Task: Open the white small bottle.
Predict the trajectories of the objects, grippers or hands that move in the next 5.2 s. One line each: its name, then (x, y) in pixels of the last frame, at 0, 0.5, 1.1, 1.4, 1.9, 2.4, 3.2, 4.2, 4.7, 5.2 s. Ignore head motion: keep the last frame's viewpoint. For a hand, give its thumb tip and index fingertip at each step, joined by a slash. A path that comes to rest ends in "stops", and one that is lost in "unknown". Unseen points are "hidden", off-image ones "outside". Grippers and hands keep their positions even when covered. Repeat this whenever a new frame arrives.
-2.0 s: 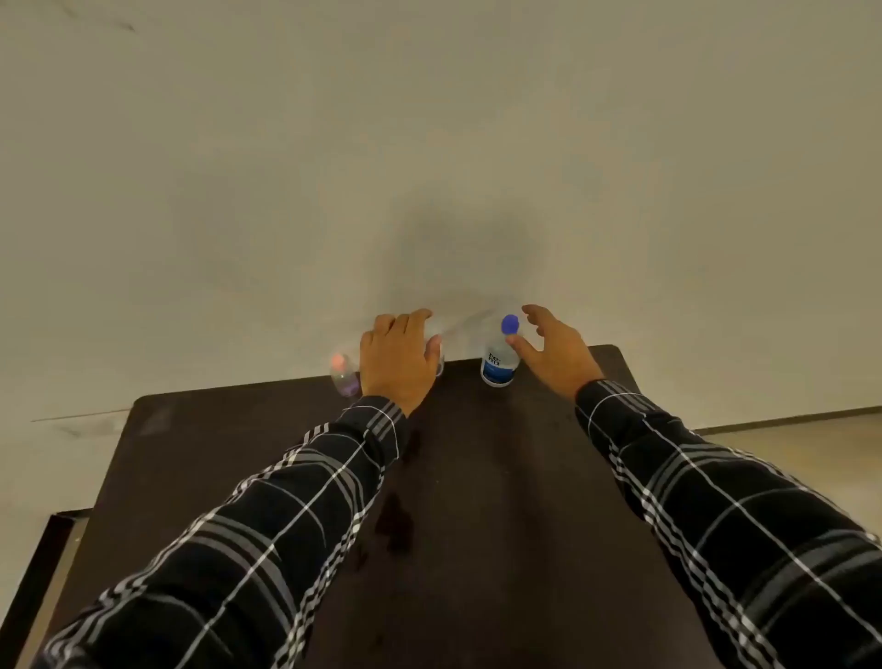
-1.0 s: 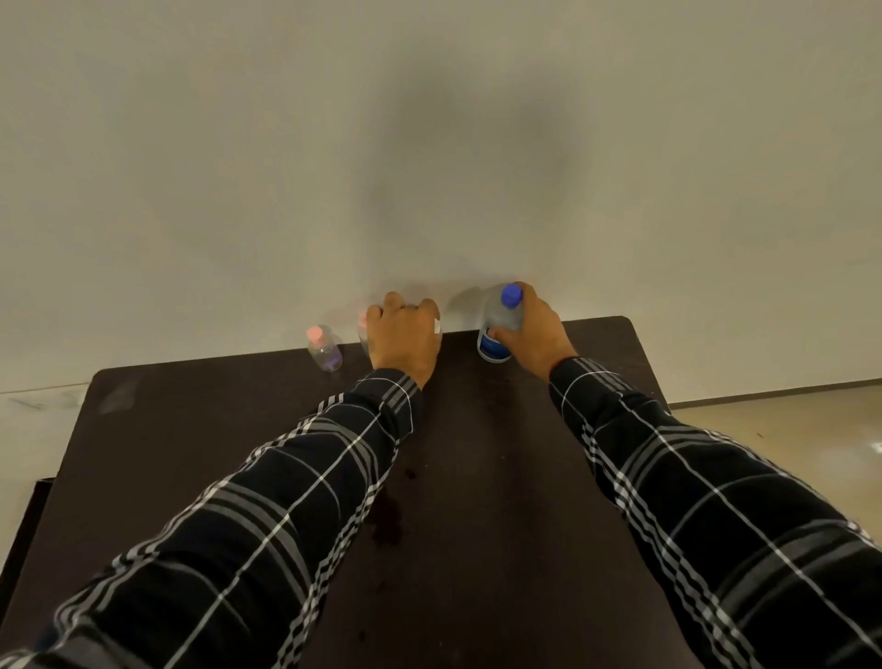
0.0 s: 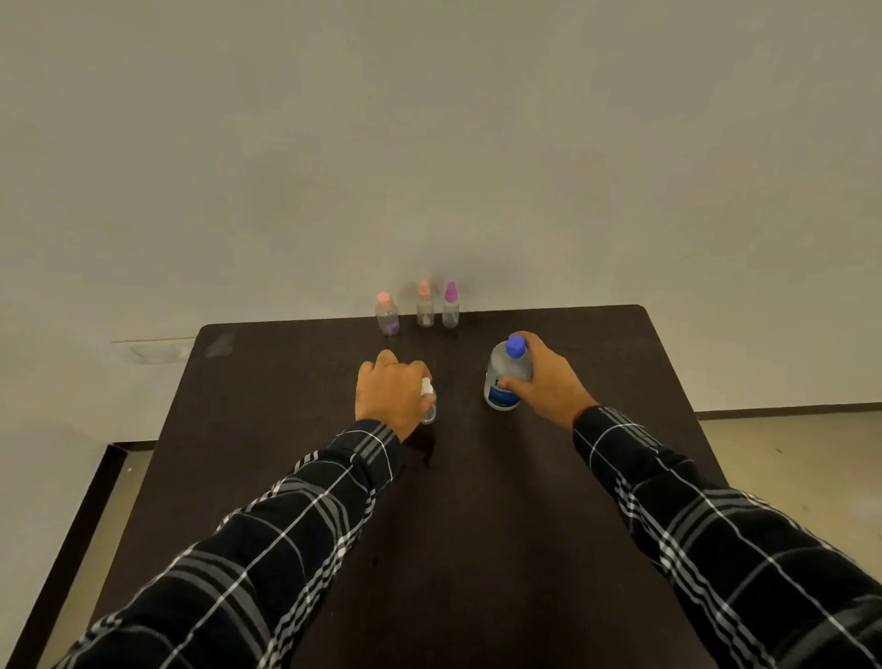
large clear bottle with blue label: (507, 377) (498, 417) (499, 438) (501, 458) (492, 518) stops
blue bottle cap: (515, 346) (506, 382) (505, 382) (506, 384) stops
small clear spray bottle: (429, 408) (417, 431) (421, 439) (421, 449) (419, 453) stops
white spray cap with tube: (426, 386) (412, 409) (413, 408) (412, 402) (417, 402) (417, 409) (421, 408) (419, 405) stops
left hand: (435, 386)/(426, 372) (418, 409)/(412, 399) (423, 420)/(409, 409) (423, 421)/(414, 409) (422, 443)/(410, 411) (419, 437)/(414, 416) stops
right hand: (500, 383)/(510, 341) (491, 419)/(499, 375) (490, 420)/(495, 374) (491, 422)/(496, 375) (473, 466)/(476, 471) (412, 426)/(418, 414) (420, 428)/(415, 399) (406, 423)/(427, 416) (417, 423)/(424, 408) (418, 420)/(421, 402)

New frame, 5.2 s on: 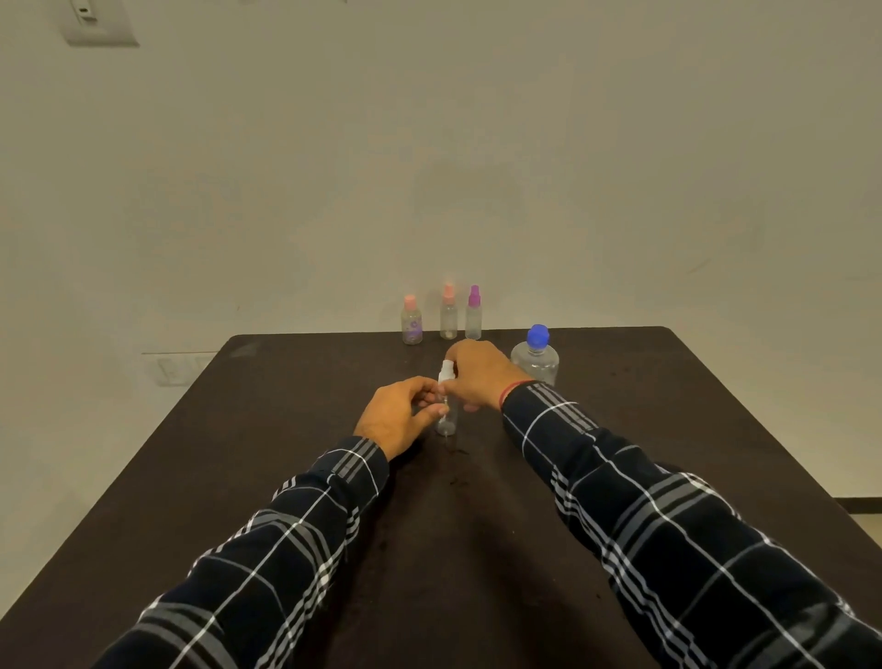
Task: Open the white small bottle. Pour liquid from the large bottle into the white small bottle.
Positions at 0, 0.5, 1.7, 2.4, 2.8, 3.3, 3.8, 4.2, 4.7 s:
large clear bottle with blue label: (536, 368) (536, 368) (536, 368) (536, 385) (535, 385) (531, 386) (531, 386) (522, 384) (502, 378)
blue bottle cap: (537, 337) hidden (538, 336) (539, 329) (561, 314) (546, 454) stops
white spray cap with tube: (446, 371) (486, 331) (480, 461) stops
left hand: (442, 409)/(440, 392) (442, 408)/(439, 390) (474, 376)/(468, 343) (543, 390)/(513, 355) (544, 392)/(515, 359) (514, 427)/(498, 400) (450, 412)/(426, 369) (457, 411)/(443, 387) (458, 411)/(444, 393)
right hand: (443, 384)/(447, 369) (483, 343)/(485, 331) (542, 328)/(552, 321) (520, 334)/(545, 327) (567, 321)/(553, 306) (542, 464)/(538, 447) (524, 395)/(558, 351) (501, 395)/(521, 353) (488, 408)/(493, 352)

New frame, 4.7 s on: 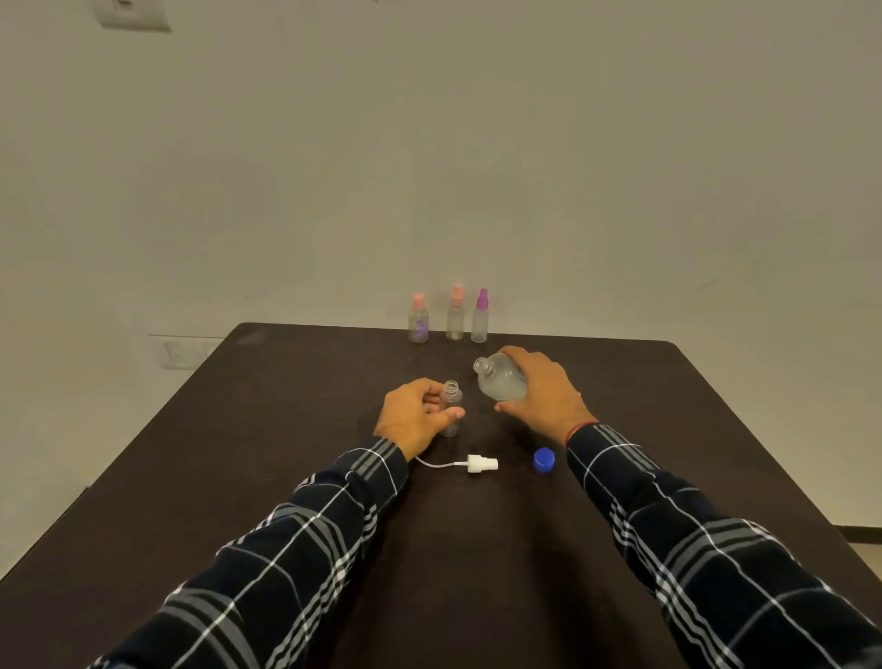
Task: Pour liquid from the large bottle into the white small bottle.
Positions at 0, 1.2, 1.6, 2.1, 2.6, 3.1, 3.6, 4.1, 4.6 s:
right hand: (491, 410)/(499, 355) (483, 410)/(482, 355) (488, 410)/(482, 356) (492, 403)/(482, 353) stops

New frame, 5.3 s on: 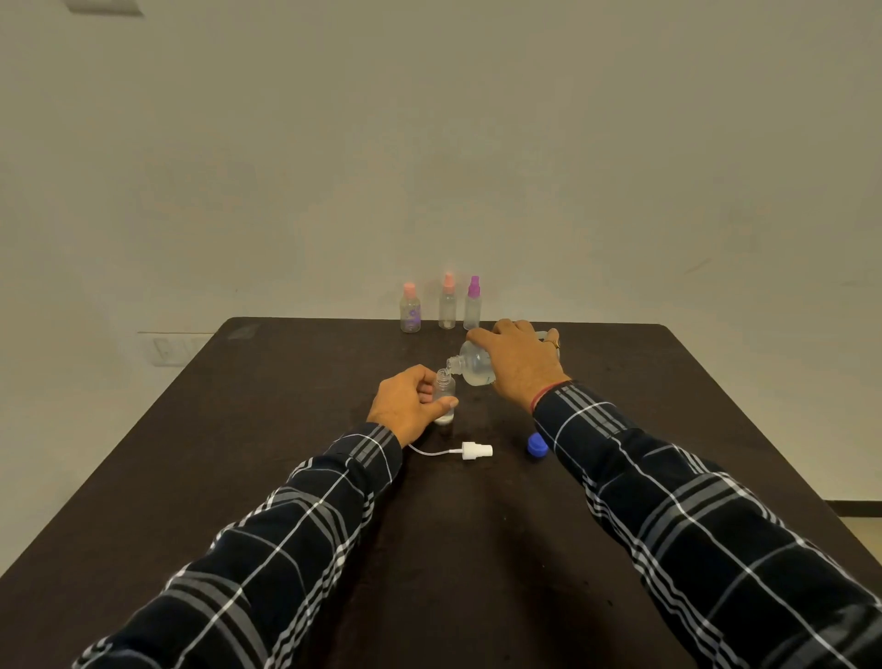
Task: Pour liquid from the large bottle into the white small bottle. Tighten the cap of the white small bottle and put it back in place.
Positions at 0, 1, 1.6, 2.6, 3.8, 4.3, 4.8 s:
large clear bottle with blue label: (496, 360) (495, 359) (493, 361) (492, 369) (550, 374) (543, 366) (543, 366)
white spray cap with tube: (473, 451) (473, 451) (473, 451) (473, 451) (473, 451) (473, 451) (500, 386)
right hand: (490, 382)/(472, 336) (491, 380)/(472, 335) (491, 382)/(473, 337) (479, 403)/(482, 347) (516, 376)/(541, 340) (489, 443)/(485, 424) (504, 383)/(500, 386)

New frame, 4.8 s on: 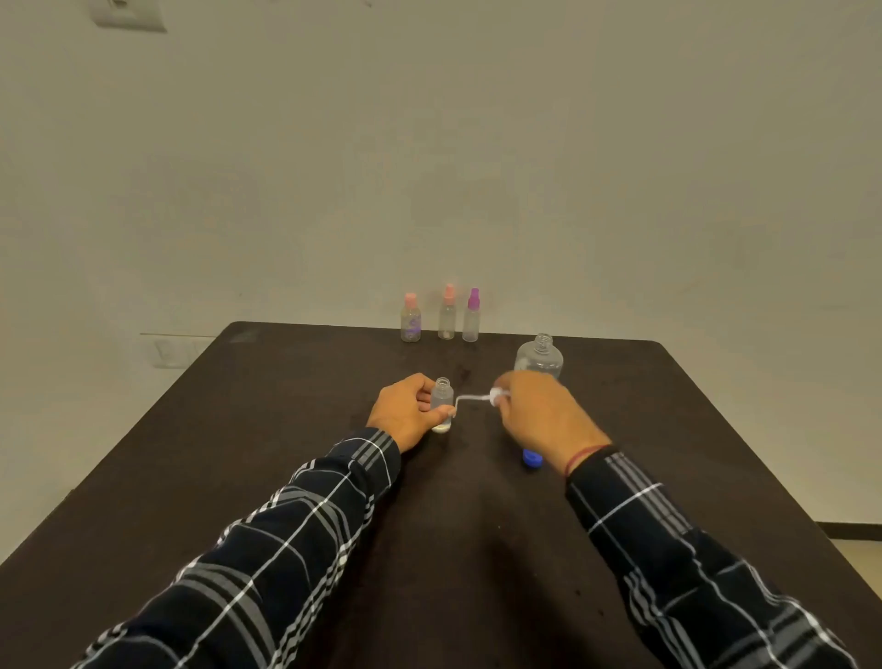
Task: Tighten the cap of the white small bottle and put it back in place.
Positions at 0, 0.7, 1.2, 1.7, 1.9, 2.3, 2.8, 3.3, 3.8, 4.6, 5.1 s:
white spray cap with tube: (496, 396) (488, 340) (484, 361) (442, 378) (443, 375) (443, 378) (444, 373) (444, 374) (443, 373) (441, 376) (448, 369)
right hand: (500, 393)/(496, 396) (488, 341)/(483, 331) (488, 364)/(483, 351) (445, 379)/(434, 368) (449, 375)/(439, 364) (446, 378)/(434, 375) (429, 373)/(440, 369) (422, 371)/(460, 381) (423, 370)/(451, 375) (441, 383)/(436, 369) (469, 394)/(473, 375)

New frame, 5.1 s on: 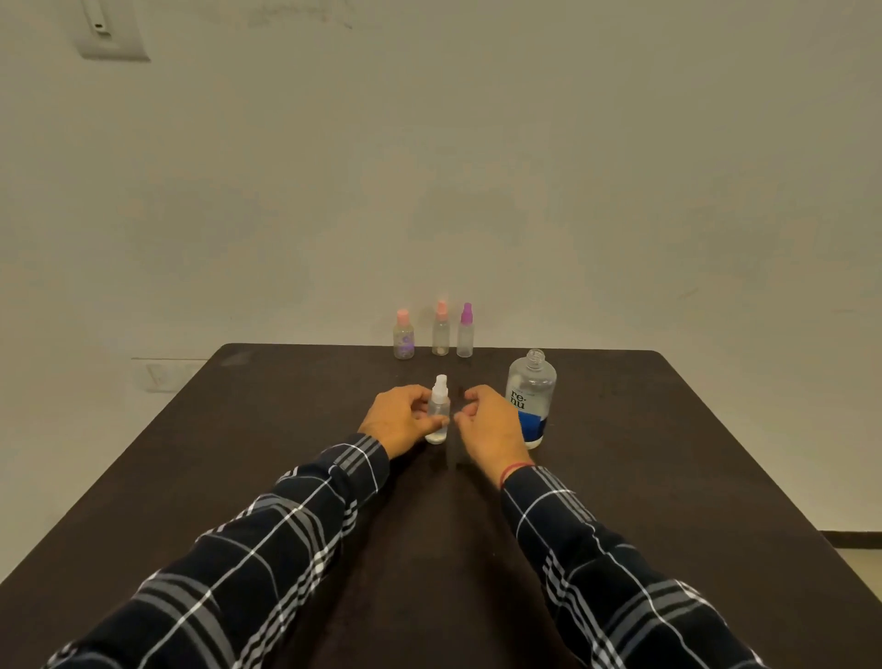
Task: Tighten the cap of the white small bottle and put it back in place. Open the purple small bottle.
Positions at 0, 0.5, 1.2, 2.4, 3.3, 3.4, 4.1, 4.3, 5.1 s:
small clear spray bottle: (438, 418) (486, 348) (505, 345) stops
white spray cap with tube: (440, 388) (489, 321) (508, 322) (506, 315) stops
small bottle with purple cap: (466, 331) (466, 331) (466, 331) (467, 321) (463, 351) (454, 367) (438, 409) stops
left hand: (444, 419)/(436, 400) (493, 350)/(482, 337) (513, 345)/(501, 331) (490, 332)/(478, 323) (472, 352)/(460, 353) (464, 366)/(451, 364) (436, 417)/(437, 398) (442, 414)/(441, 404) (444, 418)/(440, 405)
right hand: (462, 414)/(466, 393) (470, 408)/(474, 405) (514, 391)/(549, 370) (512, 391)/(545, 372) (513, 389)/(550, 370) (513, 391)/(550, 372) (427, 402)/(435, 389) (427, 395)/(441, 393) (426, 405)/(450, 383)

